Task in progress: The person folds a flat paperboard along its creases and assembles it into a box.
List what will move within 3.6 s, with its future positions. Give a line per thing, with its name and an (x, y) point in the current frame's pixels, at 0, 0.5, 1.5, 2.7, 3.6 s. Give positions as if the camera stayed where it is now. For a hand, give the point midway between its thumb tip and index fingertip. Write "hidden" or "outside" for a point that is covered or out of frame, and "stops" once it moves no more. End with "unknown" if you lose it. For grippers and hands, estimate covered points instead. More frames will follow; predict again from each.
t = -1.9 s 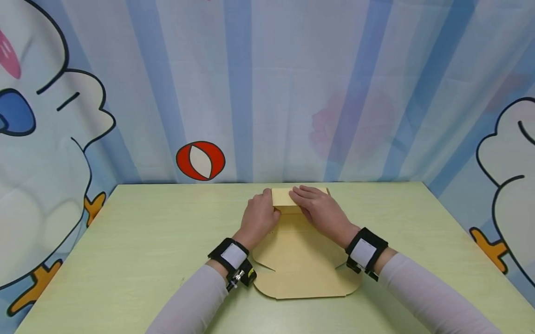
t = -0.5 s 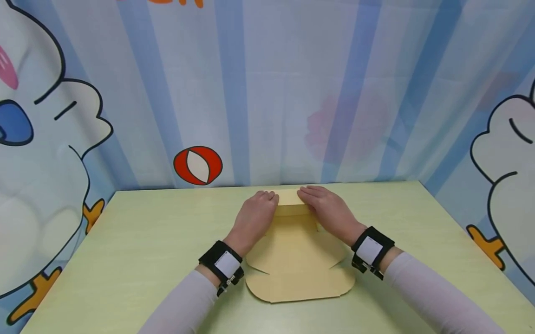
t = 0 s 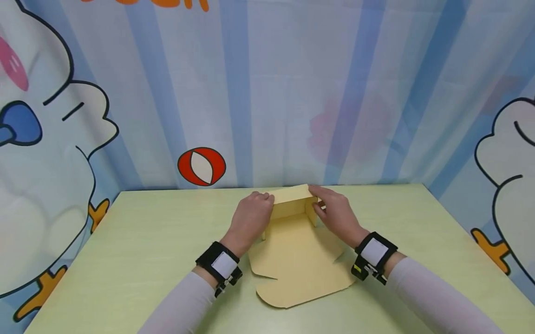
tan paperboard box: (297, 244) (293, 240) (285, 214) (281, 219) hidden
left hand: (269, 201) (252, 203) (233, 224) (244, 202) unknown
right hand: (307, 194) (306, 207) (321, 188) (315, 178) unknown

